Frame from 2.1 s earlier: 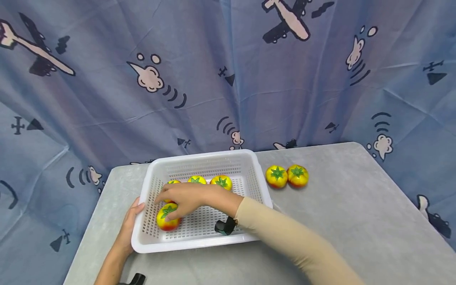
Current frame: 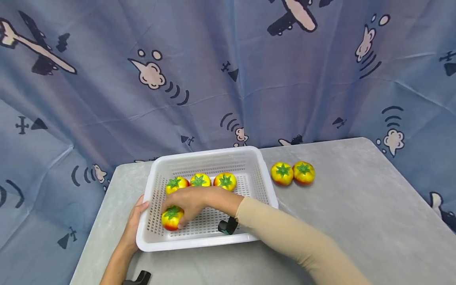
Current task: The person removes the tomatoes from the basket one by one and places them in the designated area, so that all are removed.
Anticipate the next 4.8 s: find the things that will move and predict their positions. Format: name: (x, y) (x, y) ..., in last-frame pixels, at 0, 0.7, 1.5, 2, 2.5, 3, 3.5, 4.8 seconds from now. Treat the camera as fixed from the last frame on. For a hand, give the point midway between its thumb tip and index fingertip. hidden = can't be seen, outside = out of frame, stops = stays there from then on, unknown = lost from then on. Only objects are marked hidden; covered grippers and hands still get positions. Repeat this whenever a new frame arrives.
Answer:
yellow-red tomato: (172, 218) (173, 217) (173, 217) (174, 215) (175, 208) (190, 202) (210, 196) (260, 176)
right hand: (178, 219) (178, 220) (177, 221) (178, 219) (179, 210) (193, 204) (214, 197) (265, 179)

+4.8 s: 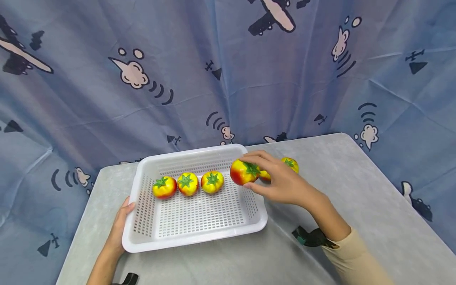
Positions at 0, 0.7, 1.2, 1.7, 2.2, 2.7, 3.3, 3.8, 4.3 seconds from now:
yellow-red tomato: (244, 172) (272, 170) (283, 169) (295, 163) (302, 161) (309, 161) (313, 164) (311, 167) (310, 167)
right hand: (250, 175) (277, 171) (287, 169) (299, 162) (306, 160) (312, 160) (317, 164) (314, 167) (314, 166)

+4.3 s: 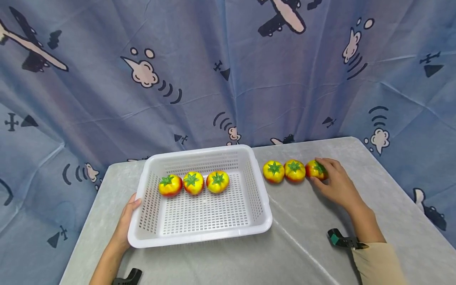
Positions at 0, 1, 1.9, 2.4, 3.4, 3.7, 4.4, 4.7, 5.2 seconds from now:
right hand: (321, 169) (319, 166) (279, 162) (258, 164) (227, 174) (220, 180) stops

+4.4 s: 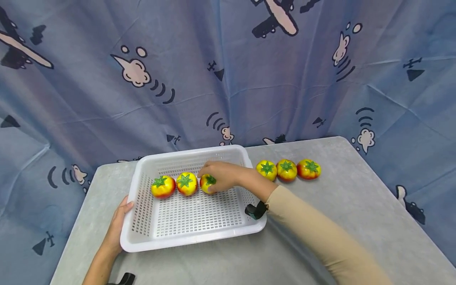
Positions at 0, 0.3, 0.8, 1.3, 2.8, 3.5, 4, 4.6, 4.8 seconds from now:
yellow-red tomato: (209, 184) (209, 185) (208, 185) (208, 185) (234, 170) (247, 165) (259, 169) (272, 174) (274, 178)
right hand: (211, 184) (212, 186) (213, 184) (213, 185) (238, 172) (251, 167) (263, 169) (275, 174) (278, 178)

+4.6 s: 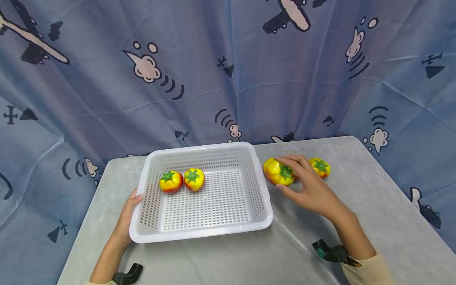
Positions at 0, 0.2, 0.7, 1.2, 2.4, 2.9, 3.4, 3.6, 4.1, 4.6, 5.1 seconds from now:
yellow-red tomato: (280, 173) (283, 176) (282, 183) (283, 186) (283, 191) stops
right hand: (283, 172) (286, 177) (285, 183) (285, 186) (284, 189) (284, 188) (285, 188) (285, 188) (288, 187) (290, 182) (287, 178)

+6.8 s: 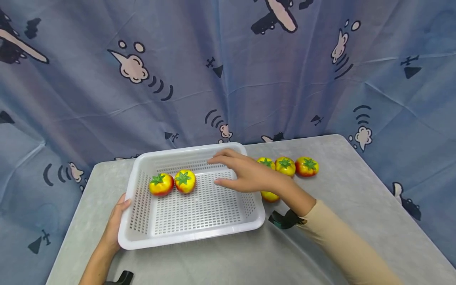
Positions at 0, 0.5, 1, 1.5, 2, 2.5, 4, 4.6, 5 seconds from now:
yellow-red tomato: (185, 181) (185, 181) (185, 181) (186, 181) (184, 181) (186, 183) (200, 178) (201, 181) (207, 179)
right hand: (219, 174) (203, 175) (196, 177) (189, 178) (187, 181) (188, 183) (202, 179) (203, 182) (210, 180)

